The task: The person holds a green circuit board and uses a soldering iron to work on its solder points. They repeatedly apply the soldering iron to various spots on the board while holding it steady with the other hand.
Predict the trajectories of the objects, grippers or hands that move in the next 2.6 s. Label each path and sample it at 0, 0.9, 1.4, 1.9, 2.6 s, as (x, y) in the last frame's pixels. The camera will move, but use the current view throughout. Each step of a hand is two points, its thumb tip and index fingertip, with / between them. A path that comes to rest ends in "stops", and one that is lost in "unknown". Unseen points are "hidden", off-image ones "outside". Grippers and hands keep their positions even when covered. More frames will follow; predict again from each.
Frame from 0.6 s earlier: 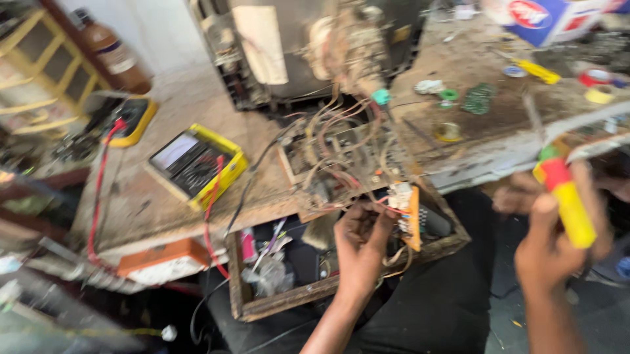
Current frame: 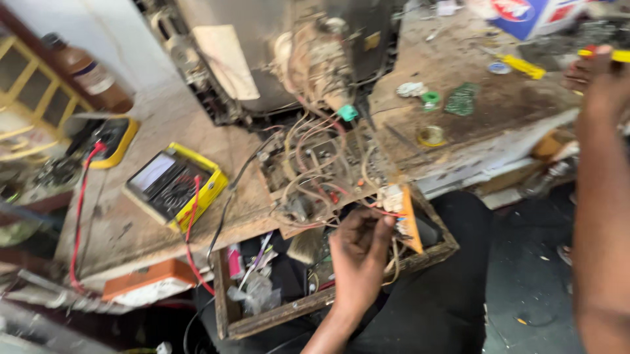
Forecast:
small circuit board with white socket and wires: (404, 215) (400, 199) (360, 145) (355, 151) (344, 137)
left hand: (387, 219)/(388, 221) (350, 211)/(331, 187) (302, 159)/(298, 141) (253, 106)/(238, 110) (212, 92)/(210, 116)
right hand: (604, 47)/(591, 49) (419, 168)/(424, 155) (376, 139)/(388, 131) (376, 147)/(381, 140) (358, 128)/(374, 126)

